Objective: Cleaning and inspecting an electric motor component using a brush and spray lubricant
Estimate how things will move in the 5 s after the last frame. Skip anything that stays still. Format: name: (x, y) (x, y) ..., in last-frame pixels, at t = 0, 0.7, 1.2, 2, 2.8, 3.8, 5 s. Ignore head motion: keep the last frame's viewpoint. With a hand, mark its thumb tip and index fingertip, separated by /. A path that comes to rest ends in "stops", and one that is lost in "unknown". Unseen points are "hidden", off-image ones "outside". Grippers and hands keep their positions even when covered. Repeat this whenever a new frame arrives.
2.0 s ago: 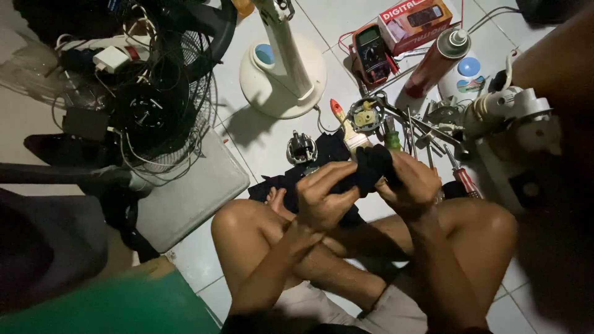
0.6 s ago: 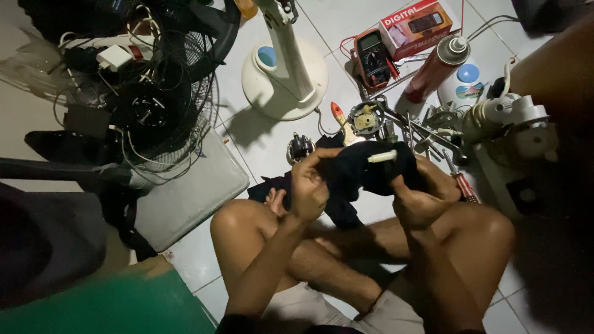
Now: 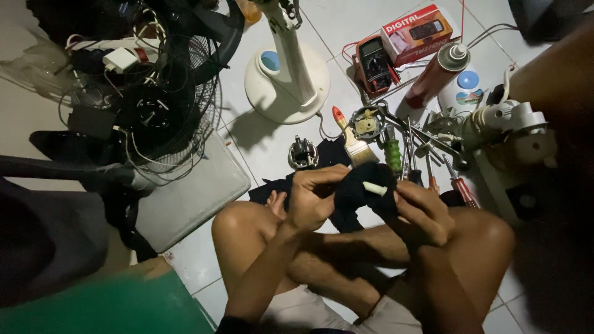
black cleaning cloth: (364, 188) (366, 185) (368, 178) (360, 183) (354, 183) (346, 180) (337, 177)
small white plastic shaft: (374, 188) (380, 174) (374, 171) (357, 174) (360, 173) (357, 172) (350, 172)
left hand: (359, 192)/(358, 186) (354, 181)/(347, 181) (357, 184)/(354, 174) (343, 186)/(340, 177) (348, 190)/(344, 186) (348, 182)/(342, 170) (339, 172)/(337, 165)
right hand: (390, 201)/(393, 198) (384, 186)/(402, 178) (386, 173)/(392, 170) (366, 175)/(374, 173) (374, 172)/(372, 165) (369, 180)/(373, 183) (362, 171)/(359, 178)

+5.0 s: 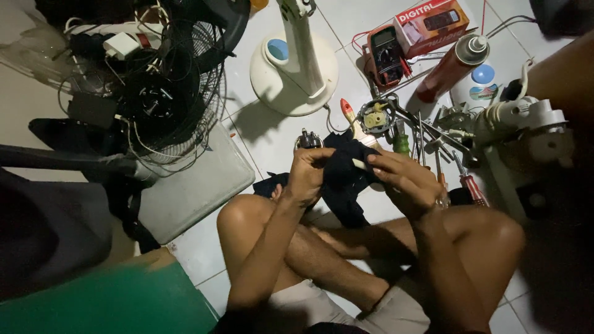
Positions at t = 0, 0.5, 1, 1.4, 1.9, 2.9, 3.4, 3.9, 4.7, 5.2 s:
black cleaning cloth: (345, 169) (347, 167) (337, 162) (299, 154) (311, 159) (349, 161) (353, 204) (347, 206) stops
small white plastic shaft: (359, 164) (357, 157) (397, 145) (356, 152) hidden hidden (345, 180) stops
dark grey gearbox housing: hidden hidden hidden hidden hidden hidden (327, 175) (335, 165) (361, 161) (346, 147)
left hand: (347, 164)/(345, 157) (344, 164)/(351, 149) (318, 148)/(325, 139) (297, 141)/(303, 133) (307, 143)/(313, 139) (337, 167)/(338, 170) (317, 180)/(311, 169) (339, 179)/(328, 155) (362, 179)/(351, 138) (354, 164)/(325, 119)
right hand: (372, 163)/(369, 170) (372, 161)/(368, 160) (381, 146)/(382, 142) (353, 160)/(357, 147) (346, 170)/(351, 162) (360, 155)/(356, 143) (343, 196)/(348, 195) (346, 175)/(340, 153) (364, 166)/(369, 147) (439, 73)/(496, 42)

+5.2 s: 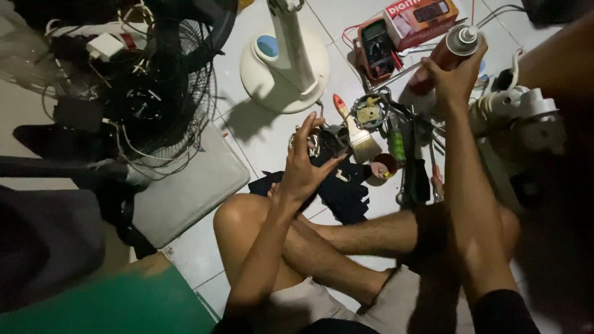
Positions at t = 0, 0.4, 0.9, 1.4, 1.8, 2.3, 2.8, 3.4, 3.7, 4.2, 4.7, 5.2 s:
dark grey gearbox housing: (334, 142) (323, 146) (318, 149) (321, 154) (326, 155) (324, 153) (325, 155) (331, 154) (331, 154) (328, 153) stops
red spray can: (444, 61) (449, 94) (365, 219) (370, 221) (367, 223) (370, 226) (380, 220) (376, 218) (377, 219) (378, 217) (374, 214) (372, 221)
left hand: (343, 159)/(312, 114) (336, 163)/(320, 127) (324, 164)/(317, 136) (324, 170)/(316, 143) (331, 171)/(322, 144) (328, 168)/(320, 142) (328, 173)/(326, 139) (329, 173)/(325, 141) (330, 171)/(326, 141) (328, 170)/(328, 141) (329, 173)/(329, 145) (323, 170)/(323, 145)
right hand: (423, 63)/(477, 30) (447, 87)/(509, 61) (346, 216)/(361, 167) (351, 213)/(362, 168) (348, 213)/(358, 169) (349, 216)/(357, 173) (361, 213)/(371, 167) (357, 211)/(368, 166) (357, 209)/(368, 164) (357, 206)/(367, 162) (355, 204)/(363, 159) (348, 208)/(358, 165)

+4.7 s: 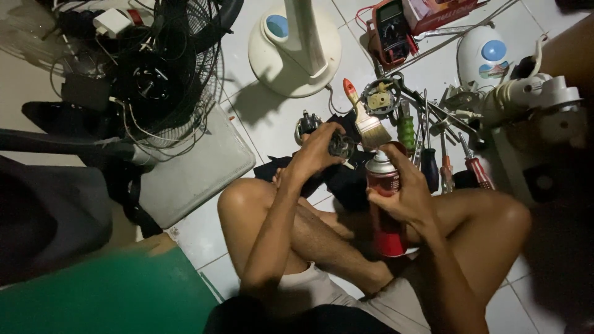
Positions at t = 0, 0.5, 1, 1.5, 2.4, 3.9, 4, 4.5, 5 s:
red spray can: (386, 205) (383, 212) (383, 211) (381, 209) (388, 207) (380, 205) (380, 207) (462, 82) (467, 44)
left hand: (341, 162)/(343, 133) (336, 159)/(337, 133) (336, 161)/(337, 134) (338, 162)/(339, 131) (341, 130)/(336, 144) (338, 157)/(337, 133) (339, 157)/(336, 133) (332, 159)/(331, 134) (337, 155)/(338, 132)
right hand: (366, 194)/(378, 150) (359, 198)/(372, 155) (363, 196)/(377, 151) (360, 191)/(375, 148) (366, 194)/(380, 150) (361, 190)/(374, 149) (361, 193)/(371, 150) (446, 78)/(538, 26) (456, 41)/outside

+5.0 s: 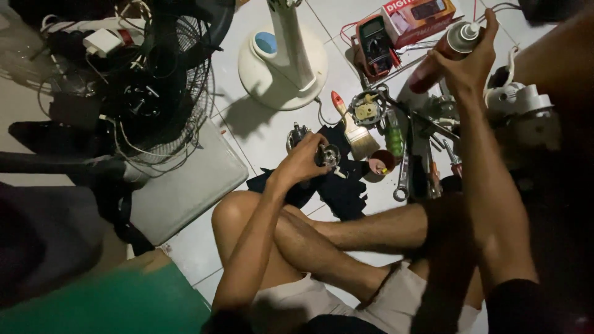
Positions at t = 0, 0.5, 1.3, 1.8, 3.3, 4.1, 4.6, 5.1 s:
black cleaning cloth: (344, 199) (344, 199) (336, 208) (341, 224) (348, 225) (384, 163) (348, 160) (341, 158)
dark grey gearbox housing: (328, 156) (324, 152) (323, 154) (320, 153) (327, 150) (341, 144) (326, 155) (327, 155)
left hand: (325, 169)/(324, 146) (323, 167)/(321, 143) (324, 170)/(320, 142) (319, 169)/(317, 140) (330, 168)/(333, 135) (343, 161)/(335, 128) (344, 154)/(337, 139) (341, 152)/(334, 133)
right hand: (432, 55)/(486, 7) (425, 65)/(496, 18) (335, 197)/(333, 191) (330, 208)/(329, 206) (332, 201)/(334, 204) (420, 153)/(420, 152) (339, 160)/(340, 146) (348, 153)/(356, 154)

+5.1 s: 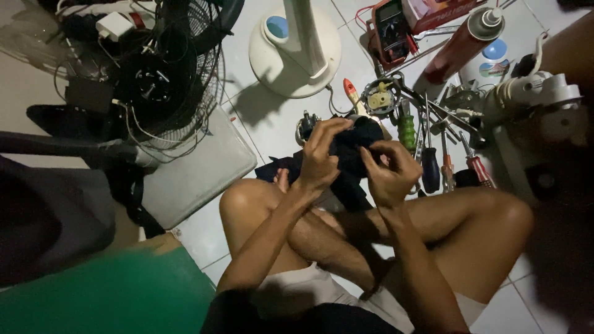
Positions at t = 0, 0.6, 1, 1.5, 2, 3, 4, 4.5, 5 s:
black cleaning cloth: (357, 148) (370, 159) (371, 162) (396, 159) (361, 159) (378, 158) (383, 164) (373, 167) (373, 167)
dark grey gearbox housing: (342, 147) (353, 148) (360, 151) (350, 142) (352, 148) (353, 153) (351, 158) (346, 155) (346, 151)
left hand: (356, 144)/(349, 124) (348, 151)/(357, 135) (353, 154)/(365, 145) (356, 154)/(342, 132) (351, 160)/(355, 139) (373, 183)/(367, 130) (367, 185)/(366, 137) (362, 183)/(360, 137) (359, 177)/(357, 136)
right hand: (363, 145)/(371, 146) (366, 154)/(377, 142) (371, 150)/(374, 153) (416, 132)/(410, 140) (363, 143)/(371, 135) (383, 143)/(390, 136) (384, 146)/(385, 140) (370, 156)/(365, 148) (374, 158)/(362, 150)

